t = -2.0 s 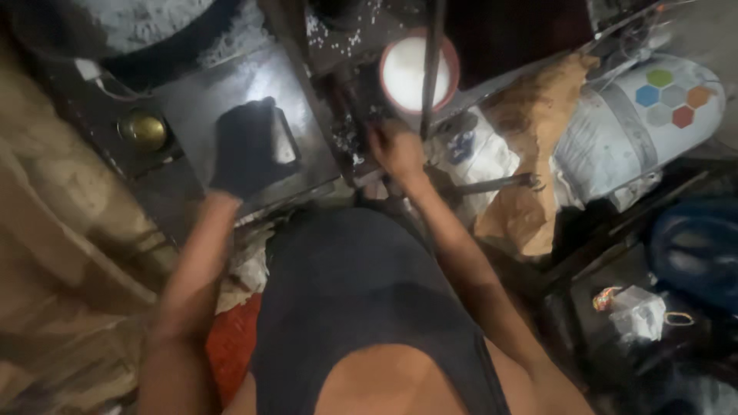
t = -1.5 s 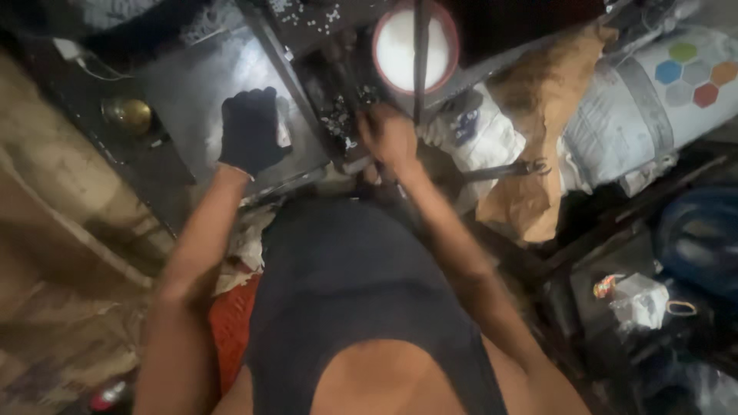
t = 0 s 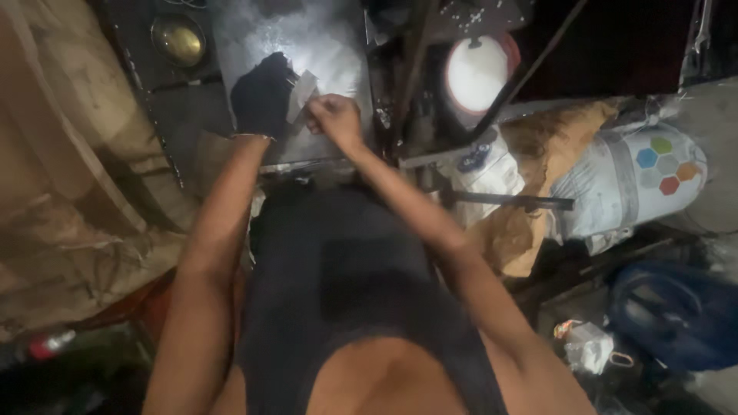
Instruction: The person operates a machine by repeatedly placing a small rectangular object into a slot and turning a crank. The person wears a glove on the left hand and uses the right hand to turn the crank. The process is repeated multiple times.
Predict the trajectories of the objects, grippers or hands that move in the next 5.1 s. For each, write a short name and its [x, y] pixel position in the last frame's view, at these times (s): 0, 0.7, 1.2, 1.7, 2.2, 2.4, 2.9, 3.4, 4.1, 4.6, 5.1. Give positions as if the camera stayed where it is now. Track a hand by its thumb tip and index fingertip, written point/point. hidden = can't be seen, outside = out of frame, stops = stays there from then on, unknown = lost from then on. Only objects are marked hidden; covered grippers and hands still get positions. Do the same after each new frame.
rectangular steel mold block: [299, 95] [300, 96] [302, 95] [295, 93] [292, 91] [299, 91] [299, 91] [299, 91] [300, 89] [317, 74] [381, 18]
white molded plastic piece: hidden [312, 110] [324, 129] outside hidden hidden hidden hidden hidden hidden hidden
left hand: [289, 74]/[286, 67] [293, 73]/[282, 69] [296, 72]/[280, 73] [290, 112]/[263, 81] [301, 111]/[277, 92] [310, 129]/[299, 117] [391, 42]/[380, 11] [370, 78]/[360, 62] [285, 103]/[282, 78] [328, 96]/[302, 62] [392, 39]/outside
right hand: [308, 98]/[306, 104] [326, 111]/[320, 119] [328, 124]/[326, 128] [302, 35]/outside [300, 83]/[288, 66] [340, 128]/[336, 114] [433, 116]/[437, 115] [428, 122]/[430, 117] [307, 90]/[328, 69] [403, 127]/[402, 124] [442, 108]/[446, 106]

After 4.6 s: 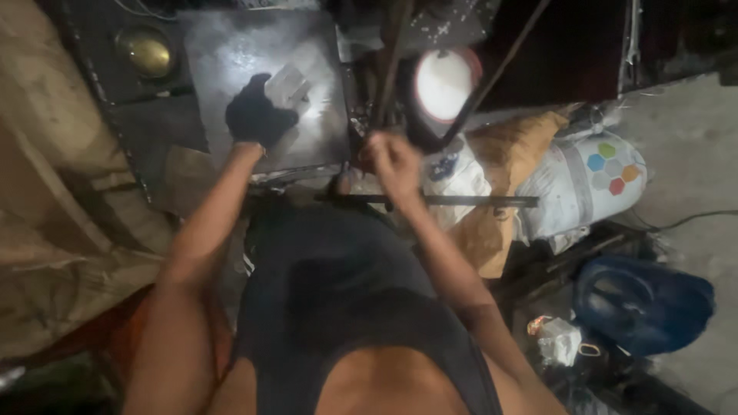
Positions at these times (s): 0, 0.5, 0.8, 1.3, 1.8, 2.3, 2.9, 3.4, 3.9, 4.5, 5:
rectangular steel mold block: [288, 88] [350, 34] [347, 29] [361, 38] [376, 48] stops
left hand: [299, 109]/[272, 76] [360, 54]/[329, 14] [349, 43]/[337, 25] [373, 38]/[371, 15] [307, 135]/[312, 141] [333, 207]/[341, 198] [320, 228]/[309, 218] [371, 124]/[372, 111] [363, 116]/[371, 105] [363, 105]/[367, 100] [367, 102]/[369, 101]
right hand: [374, 138]/[373, 135] [411, 119]/[414, 117] [409, 120]/[412, 124] [409, 117]/[413, 123] [430, 184]/[432, 179] [386, 181]/[371, 173] [528, 135]/[529, 153] [572, 128]/[575, 126] outside outside outside

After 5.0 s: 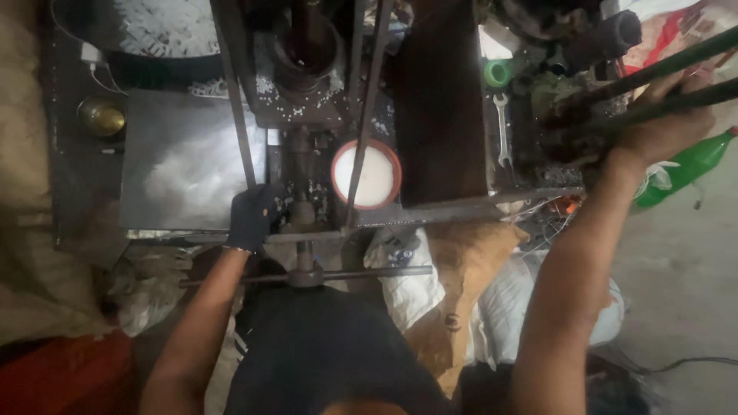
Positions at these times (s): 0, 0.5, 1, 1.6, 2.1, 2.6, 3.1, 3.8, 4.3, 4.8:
black-handled control lever: [669, 124] [671, 125] [677, 190] [666, 202] [657, 198] [650, 170] stops
handful of white plastic pellets: hidden hidden hidden hidden hidden hidden [352, 178] [404, 154] [353, 43] hidden
left hand: [273, 188]/[281, 188] [271, 193]/[280, 192] [264, 184]/[275, 181] [265, 190]/[274, 180] [264, 193]/[277, 183] [270, 198]/[276, 195] [263, 201]/[269, 210] [269, 200]/[279, 197] [280, 192]/[290, 191] [286, 192]/[293, 199]
right hand: [681, 73]/[676, 83] [687, 77]/[667, 99] [665, 134]/[669, 155] [683, 152]/[666, 176] [692, 166]/[671, 172] [388, 172]/[390, 168] [339, 171]/[349, 165] [422, 120]/[414, 142] outside/[380, 6] outside

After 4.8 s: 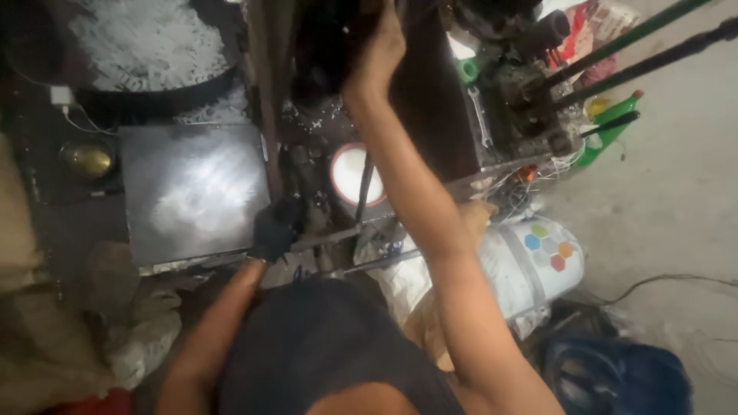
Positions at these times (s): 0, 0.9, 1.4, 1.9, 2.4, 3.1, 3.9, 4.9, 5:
steel T-bar crank handle: [334, 273] [334, 273] [315, 283] [315, 285] [324, 284] [325, 292] [337, 288] stops
black-handled control lever: [615, 122] [616, 119] [616, 118] [600, 104] hidden hidden hidden hidden hidden
left hand: [296, 202]/[300, 208] [278, 210]/[282, 204] [255, 299]/[250, 296] [246, 314]/[231, 309] [248, 300]/[237, 285] [253, 301]/[256, 299] [262, 185]/[271, 185] [273, 158]/[261, 134] [261, 155]/[246, 130]
right hand: [391, 1]/[366, 4] [384, 177]/[382, 166] [620, 60]/[617, 62] [596, 63]/[596, 68] [447, 223]/[442, 227] [258, 345]/[256, 346] [262, 248]/[261, 248] [307, 150]/[305, 149] [298, 153]/[298, 152]

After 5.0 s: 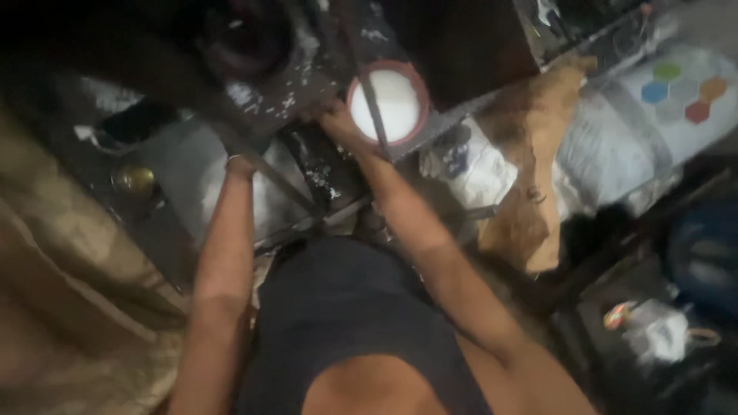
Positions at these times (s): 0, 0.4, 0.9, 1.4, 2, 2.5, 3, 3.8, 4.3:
rectangular steel mold block: hidden [228, 181] [222, 192] [218, 196] [218, 196] [224, 185] [222, 201] [256, 188] [251, 184]
small steel mold plate: hidden hidden [246, 189] [268, 198] hidden hidden hidden hidden hidden
left hand: [274, 114]/[247, 91] [242, 185]/[204, 175] [224, 235]/[220, 225] [279, 229]/[256, 202] [278, 127]/[275, 116] [231, 166]/[226, 150] [243, 195]/[231, 170] [275, 205]/[252, 168] [268, 199]/[244, 161]
right hand: [309, 100]/[309, 95] [321, 159]/[321, 156] [228, 215]/[239, 152] [261, 226]/[266, 179] [343, 174]/[347, 171] [347, 166]/[351, 158] [354, 163]/[363, 162] [346, 167]/[354, 165] [346, 167]/[351, 162]

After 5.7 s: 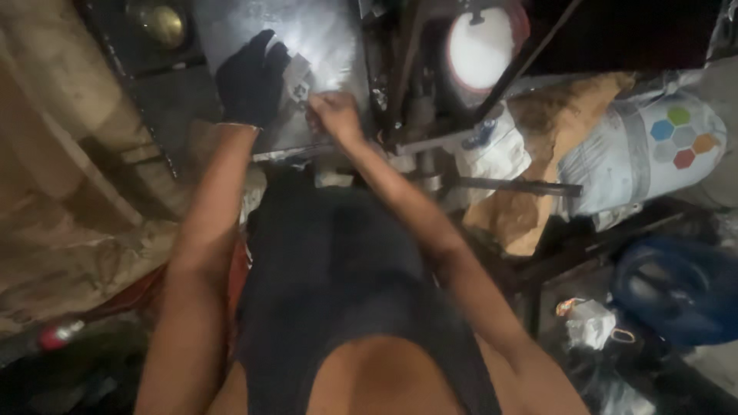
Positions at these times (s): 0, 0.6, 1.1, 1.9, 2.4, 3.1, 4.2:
rectangular steel mold block: [294, 78] [283, 76] [278, 69] [285, 81] [285, 81] [286, 77] outside
white molded plastic piece: [302, 92] [320, 82] hidden hidden hidden hidden hidden
left hand: [282, 50]/[271, 35] [258, 81]/[231, 55] [302, 88]/[255, 58] [360, 48]/[348, 15] [369, 51]/[358, 28] [275, 85]/[265, 64] [368, 9]/outside
right hand: [305, 91]/[301, 103] [327, 65]/[317, 71] [308, 61]/[266, 29] [435, 84]/[437, 88] [426, 93]/[428, 89] [288, 82]/[317, 47] [436, 91]/[438, 94]

